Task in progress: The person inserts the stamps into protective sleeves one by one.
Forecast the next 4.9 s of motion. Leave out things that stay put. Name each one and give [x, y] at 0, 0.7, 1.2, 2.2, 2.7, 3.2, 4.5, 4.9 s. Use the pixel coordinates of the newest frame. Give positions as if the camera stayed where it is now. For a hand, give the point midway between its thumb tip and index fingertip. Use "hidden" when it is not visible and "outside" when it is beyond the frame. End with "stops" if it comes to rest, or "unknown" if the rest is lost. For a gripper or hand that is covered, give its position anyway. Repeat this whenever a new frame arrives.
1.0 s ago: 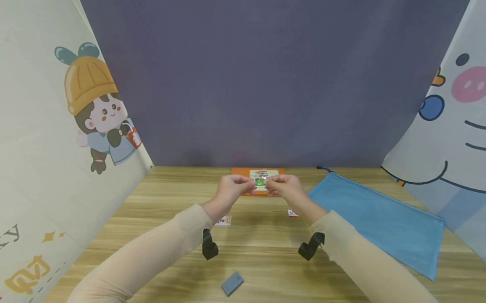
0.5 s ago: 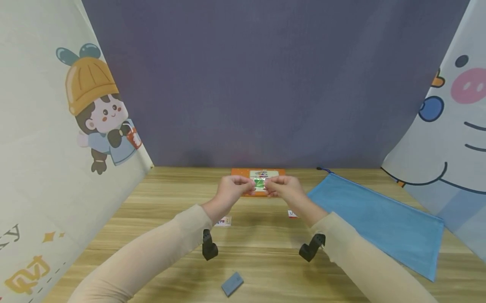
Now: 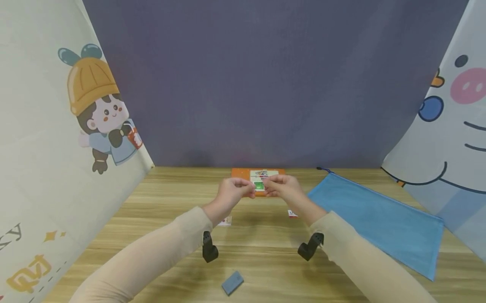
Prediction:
green stamp in a clear sleeve: [259, 186] [258, 195] [258, 201] [255, 219] stops
left hand: [257, 187] [258, 194] [257, 202] [255, 222] [254, 223] [254, 223] [298, 234] [303, 244]
right hand: [266, 183] [265, 192] [264, 199] [262, 219] [261, 221] [261, 219] [296, 207] [298, 213]

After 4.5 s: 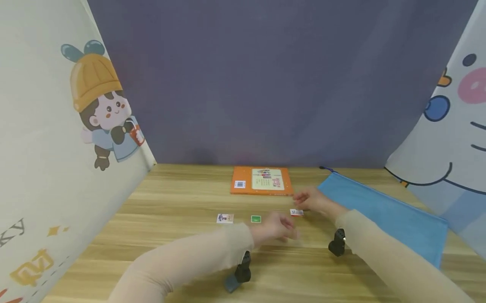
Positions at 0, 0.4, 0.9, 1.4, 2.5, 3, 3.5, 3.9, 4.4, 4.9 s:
white stamp with a red edge: [296, 212] [296, 212] [298, 212] [298, 209] [293, 181] [286, 171] [281, 171] [278, 171] [276, 172] [275, 174]
clear plastic stamp sleeve: [296, 241] [301, 243] [301, 244] [299, 238] [276, 183] [269, 177] stops
left hand: [300, 233] [304, 243] [302, 246] [301, 238] [276, 184] [271, 178] [270, 178] [270, 175] stops
right hand: [298, 206] [300, 212] [300, 214] [301, 214] [295, 184] [287, 173] [283, 172] [282, 174] [278, 175] [277, 178]

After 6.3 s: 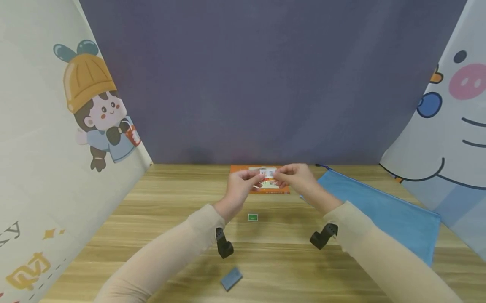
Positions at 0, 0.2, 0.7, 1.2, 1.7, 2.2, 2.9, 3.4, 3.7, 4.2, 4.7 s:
white stamp with a red edge: [269, 174] [268, 173] [269, 173] [269, 174] [269, 174] [267, 175] [266, 176] [265, 176] [266, 176] [270, 183] [278, 193]
clear plastic stamp sleeve: [266, 174] [265, 173] [266, 173] [267, 174] [267, 174] [266, 175] [265, 176] [265, 176] [266, 176] [270, 183] [278, 193]
left hand: [266, 174] [266, 173] [270, 174] [269, 176] [264, 175] [262, 177] [261, 177] [261, 178] [261, 179] [266, 186] [275, 195]
right hand: [276, 175] [275, 175] [274, 175] [275, 176] [277, 176] [275, 177] [273, 178] [273, 177] [275, 174] [278, 179] [286, 189]

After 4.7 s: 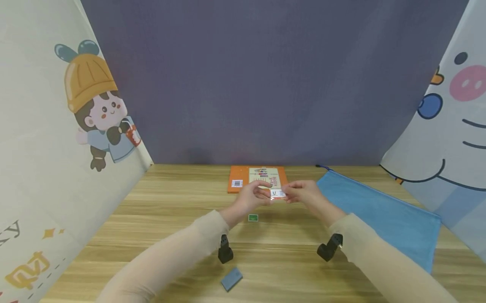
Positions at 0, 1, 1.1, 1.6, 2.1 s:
white stamp with a red edge: [278, 194] [284, 208] [284, 210] [285, 215] [284, 216]
clear plastic stamp sleeve: [278, 194] [284, 208] [284, 210] [285, 215] [284, 216]
left hand: [275, 196] [282, 212] [282, 214] [283, 221] [283, 221]
right hand: [285, 190] [292, 207] [292, 209] [293, 216] [292, 217]

